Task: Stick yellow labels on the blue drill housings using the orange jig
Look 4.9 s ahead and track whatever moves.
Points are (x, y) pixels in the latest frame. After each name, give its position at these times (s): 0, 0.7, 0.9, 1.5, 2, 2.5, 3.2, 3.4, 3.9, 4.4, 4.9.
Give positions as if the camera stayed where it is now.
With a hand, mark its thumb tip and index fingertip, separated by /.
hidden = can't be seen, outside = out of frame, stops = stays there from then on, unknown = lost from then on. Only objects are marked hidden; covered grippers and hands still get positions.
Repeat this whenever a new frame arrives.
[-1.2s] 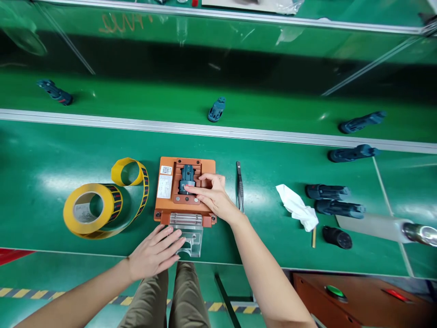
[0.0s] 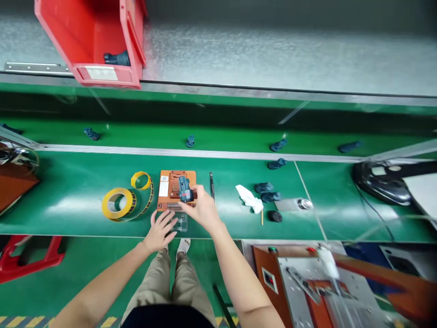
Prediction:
blue drill housing: (185, 190) (327, 305) outside (331, 313) (333, 312) outside outside outside outside outside outside
clear hinged jig lid: (178, 221) outside outside hidden hidden hidden hidden hidden hidden hidden hidden
left hand: (174, 231)/(179, 222) outside/(377, 307) outside outside outside/(386, 316) outside unknown
right hand: (181, 205)/(190, 191) outside outside outside outside outside outside outside outside outside outside

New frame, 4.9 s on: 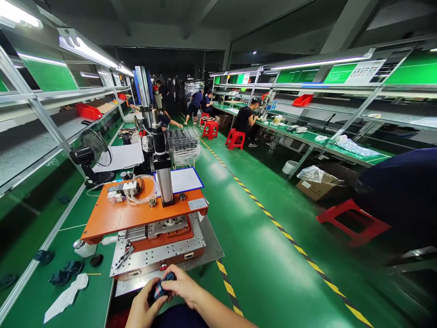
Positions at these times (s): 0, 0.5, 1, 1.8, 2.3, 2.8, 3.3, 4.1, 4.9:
blue drill housing: (163, 288) (162, 290) (164, 289) (164, 292) (163, 294) (166, 292) (166, 291) (167, 291) (159, 268)
left hand: (164, 295)/(162, 281) (163, 299)/(161, 283) (164, 299)/(161, 283) (164, 300)/(162, 283) (164, 302)/(164, 285) (165, 300)/(165, 284) (166, 299)/(164, 283) (167, 300)/(166, 284) (161, 279)/(157, 265)
right hand: (160, 285)/(163, 278) (160, 289)/(163, 281) (160, 289)/(163, 281) (163, 291)/(165, 283) (162, 290)/(165, 284) (163, 289)/(165, 283) (163, 288)/(166, 282) (163, 290)/(167, 283) (177, 236)/(175, 229)

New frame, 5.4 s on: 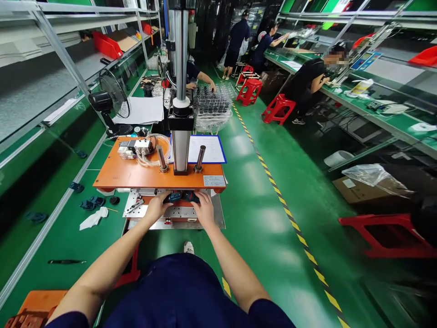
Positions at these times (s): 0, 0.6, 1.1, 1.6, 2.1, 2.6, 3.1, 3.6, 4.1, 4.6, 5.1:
blue drill housing: (173, 197) (180, 195) (187, 196) hidden hidden hidden hidden hidden hidden hidden hidden
blue drill housing: (192, 197) (218, 209) (177, 239) (115, 284) outside outside outside stops
blue drill housing: (36, 217) (36, 217) (36, 217) (36, 217) (36, 217) (36, 217) outside outside outside outside outside
clear hinged jig lid: hidden hidden outside outside outside outside outside outside outside outside (50, 327)
left hand: (171, 203)/(173, 194) (177, 194)/(172, 191) (124, 207)/(123, 208) (127, 288)/(127, 266) outside outside outside outside outside outside outside
right hand: (193, 201)/(193, 195) (217, 212)/(217, 213) unknown

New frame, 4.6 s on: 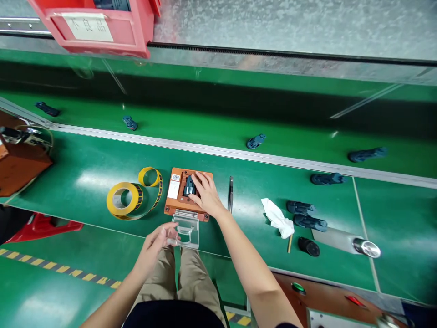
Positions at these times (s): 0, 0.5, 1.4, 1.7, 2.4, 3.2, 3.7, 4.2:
black tweezers: (231, 194) (231, 194) (188, 176) (175, 170) (211, 172) (212, 176) (213, 177) (238, 176)
clear hinged jig lid: (184, 231) (189, 201) (192, 203) stops
left hand: (165, 229)/(176, 227) (177, 192)/(178, 185) (154, 186)/(152, 191) (155, 188)/(152, 193) (168, 173)/(158, 164) (187, 219)/(192, 209) (189, 216)/(192, 200) (192, 214)/(195, 194)
right hand: (191, 195)/(193, 176) (229, 200)/(233, 201) (177, 180)/(179, 177) (165, 174)/(170, 172) (198, 178)/(201, 178) (201, 180)/(203, 180) (201, 181)/(203, 181) (222, 177)/(223, 177)

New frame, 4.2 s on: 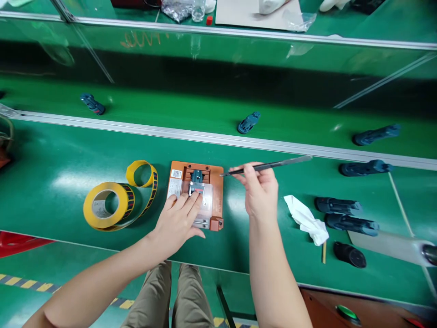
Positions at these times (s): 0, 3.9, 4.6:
black tweezers: (268, 166) hidden (238, 196)
clear hinged jig lid: (199, 205) hidden (192, 240)

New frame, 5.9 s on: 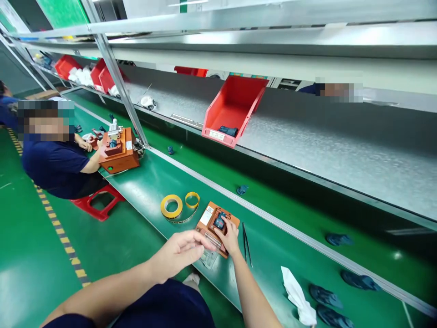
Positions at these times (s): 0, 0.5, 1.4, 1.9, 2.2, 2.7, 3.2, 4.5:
blue drill housing: (220, 221) (220, 222) (219, 222) (221, 224) (212, 238) (253, 278) (257, 279) (244, 245)
left hand: (204, 248)/(215, 247) (203, 274)/(222, 284) (203, 256)/(200, 255) (198, 260)/(193, 258) (208, 232)/(207, 219) (258, 269)/(259, 256) (275, 267)/(266, 262) (239, 258)/(250, 225)

